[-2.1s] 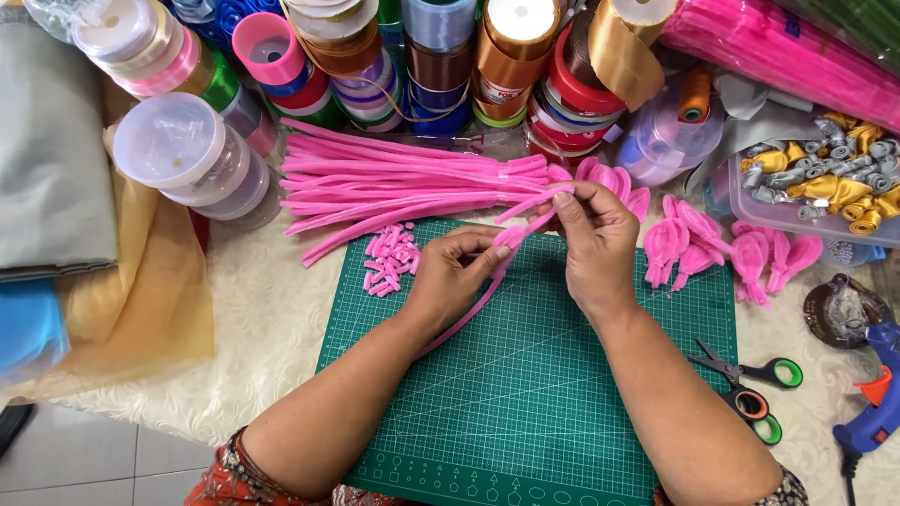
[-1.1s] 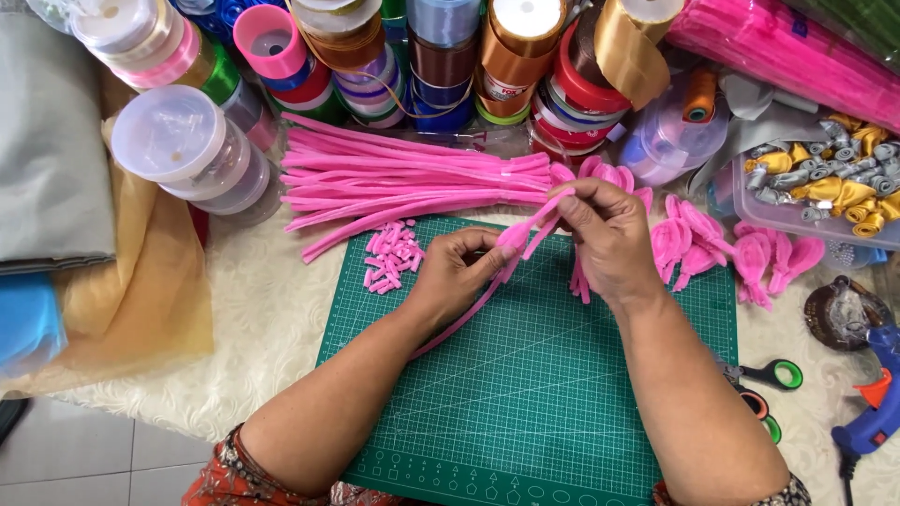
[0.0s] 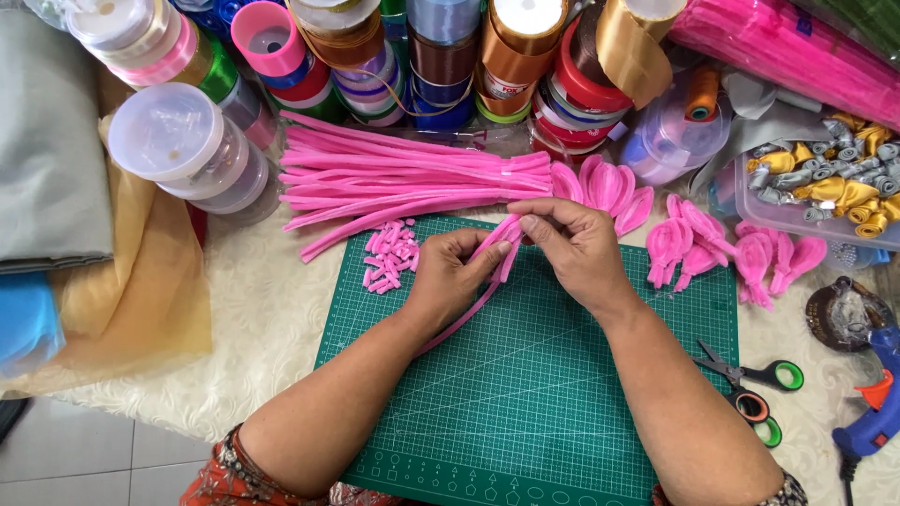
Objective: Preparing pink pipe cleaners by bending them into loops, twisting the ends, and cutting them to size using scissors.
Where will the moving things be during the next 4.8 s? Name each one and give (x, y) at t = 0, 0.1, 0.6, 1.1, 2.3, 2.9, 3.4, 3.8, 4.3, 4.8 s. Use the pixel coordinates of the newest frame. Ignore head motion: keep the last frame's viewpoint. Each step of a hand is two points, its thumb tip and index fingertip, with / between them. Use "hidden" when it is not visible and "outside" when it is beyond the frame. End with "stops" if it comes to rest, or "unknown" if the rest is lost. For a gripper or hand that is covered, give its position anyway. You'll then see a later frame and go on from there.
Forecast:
right hand: (520, 216)/(509, 202) (515, 221)/(508, 204) (511, 227)/(513, 207) (507, 228)/(504, 204) (516, 235)/(503, 210) (520, 234)/(505, 206) (520, 235)/(503, 205) (515, 223)/(499, 207) (507, 225)/(498, 222) (511, 218)/(505, 229)

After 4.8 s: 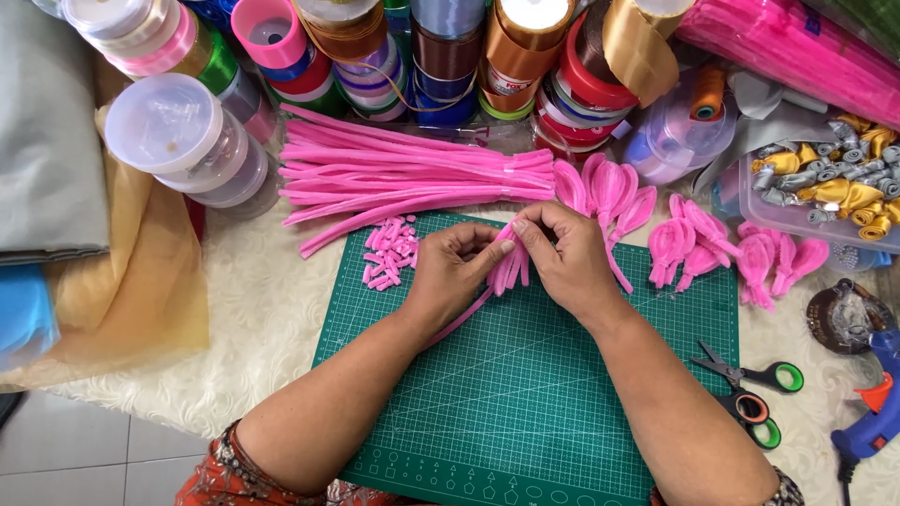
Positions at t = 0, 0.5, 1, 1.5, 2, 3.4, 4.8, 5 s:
folded pink pipe cleaner petal bunch: (508, 257) (511, 255) (501, 235) (467, 203) (457, 193) (493, 220) (523, 258) (522, 259)
single pink pipe cleaner strand: (460, 318) (460, 318) (460, 318) (446, 330) (480, 259) (493, 239) (528, 247) (528, 248)
left hand: (513, 236)/(511, 232) (518, 249)/(518, 239) (510, 239)/(509, 237) (470, 204)/(474, 205) (459, 196)/(461, 199) (499, 226)/(504, 220) (527, 267)/(530, 264) (528, 268)/(531, 266)
right hand: (514, 216)/(507, 227) (519, 214)/(513, 225) (510, 224)/(509, 212) (476, 293)/(474, 287) (513, 261)/(516, 267) (514, 239)/(517, 221) (528, 217)/(525, 220) (532, 216)/(531, 217)

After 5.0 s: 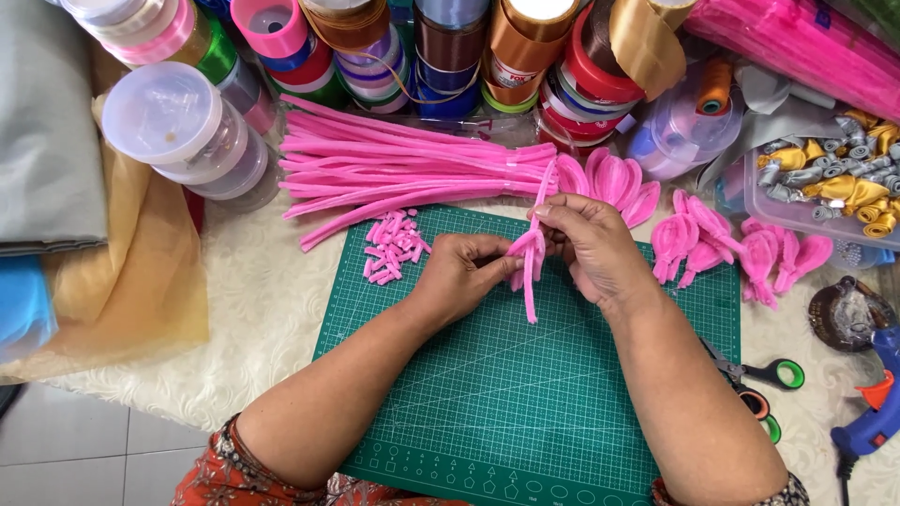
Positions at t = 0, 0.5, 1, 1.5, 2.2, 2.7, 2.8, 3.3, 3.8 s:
folded pink pipe cleaner petal bunch: (525, 253) (514, 237) (513, 237) (514, 237) (506, 227) (504, 227) (504, 228) (510, 237) (510, 237)
single pink pipe cleaner strand: (532, 242) (517, 228) (515, 227) (518, 226) (511, 214) (511, 216) (511, 218) (517, 225) (517, 224)
left hand: (530, 262)/(533, 260) (521, 247)/(523, 247) (522, 244)/(523, 242) (521, 245)/(520, 243) (520, 239)/(524, 239) (514, 238)/(518, 235) (513, 239)/(519, 235) (520, 246)/(523, 243) (519, 247)/(520, 244)
right hand: (535, 210)/(534, 211) (504, 264)/(496, 231) (485, 255)/(498, 222) (499, 250)/(510, 204) (504, 246)/(511, 231) (499, 249)/(501, 236) (501, 249)/(502, 237) (507, 229)/(516, 199) (517, 217)/(515, 208)

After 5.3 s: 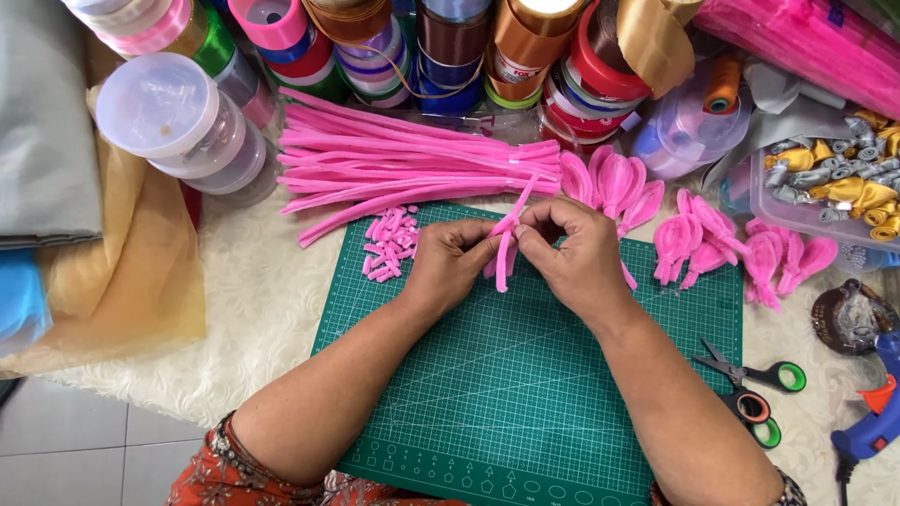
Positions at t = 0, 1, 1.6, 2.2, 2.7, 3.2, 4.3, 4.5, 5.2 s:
left hand: (513, 234)/(519, 231) (508, 229)/(514, 225) (509, 224)/(514, 218) (513, 231)/(518, 224) (518, 238)/(520, 228) (522, 241)/(523, 233) (510, 233)/(507, 225) stops
right hand: (517, 227)/(517, 229) (532, 225)/(531, 232) (513, 234)/(513, 240) (514, 216)/(509, 214) (511, 221)/(508, 228) (514, 228)/(509, 232) (518, 232)/(509, 220) (503, 244)/(496, 239) (506, 253)/(493, 244)

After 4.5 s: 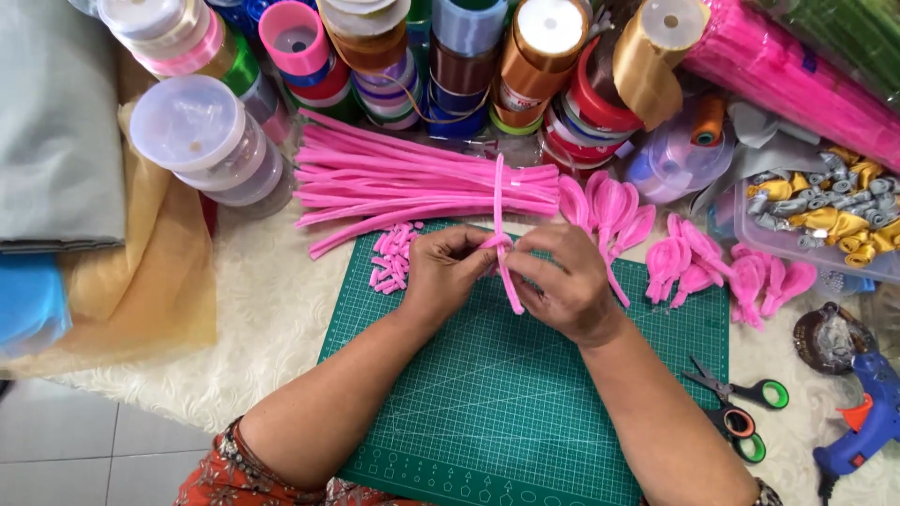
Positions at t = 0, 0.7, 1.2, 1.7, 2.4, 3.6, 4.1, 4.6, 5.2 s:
folded pink pipe cleaner petal bunch: (495, 249) (493, 255) (499, 251) (504, 268) (507, 269) (557, 288) (598, 292) (615, 244) (573, 216)
single pink pipe cleaner strand: (499, 236) (502, 237) (506, 244) (521, 244) (542, 225) (614, 186) (665, 176) (680, 123) (611, 88)
left hand: (509, 244)/(507, 237) (514, 248)/(508, 240) (515, 246)/(512, 235) (526, 265)/(523, 256) (527, 267)/(529, 254) (538, 262)/(543, 268) (567, 249)/(585, 251) (644, 193)/(644, 184) (607, 158)/(603, 160)
right hand: (506, 260)/(500, 255) (509, 268)/(497, 259) (484, 271)/(515, 225) (499, 265)/(507, 250) (507, 250)/(516, 264) (562, 227)/(584, 251) (598, 216)/(610, 243) (656, 201)/(643, 190) (594, 200)/(598, 196)

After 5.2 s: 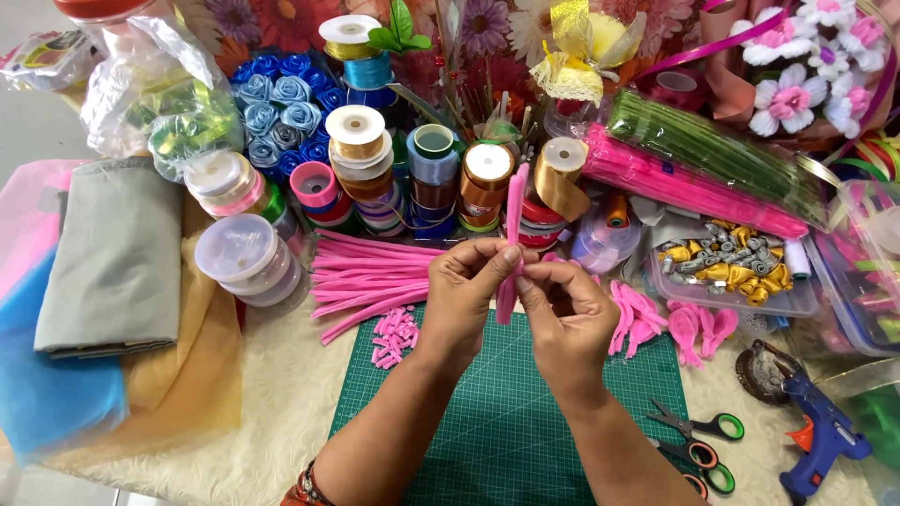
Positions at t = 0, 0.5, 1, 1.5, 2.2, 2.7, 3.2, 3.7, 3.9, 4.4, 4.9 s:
folded pink pipe cleaner petal bunch: (508, 285) (509, 327) (512, 329) (497, 318) (504, 347) (491, 353) (497, 357) (503, 358) (505, 356) (526, 277) (517, 354)
single pink pipe cleaner strand: (516, 207) (570, 259) (576, 264) (566, 268) (577, 310) (574, 325) (576, 338) (583, 353) (583, 343) (561, 262) (577, 319)
left hand: (523, 247)/(522, 248) (548, 299)/(547, 296) (550, 306)/(552, 298) (534, 291)/(533, 234) (543, 329)/(553, 252) (536, 329)/(558, 251) (537, 338)/(564, 252) (539, 335)/(548, 347) (537, 335)/(544, 346) (534, 290)/(531, 291) (531, 288)/(560, 330)
right hand: (519, 274)/(521, 271) (566, 278)/(572, 269) (585, 260)/(609, 226) (597, 268)/(608, 279) (630, 318)/(547, 321) (557, 317)/(531, 308) (547, 331)/(544, 323) (560, 335)/(550, 322) (557, 329)/(554, 321) (546, 280)/(555, 290) (556, 308)/(552, 306)

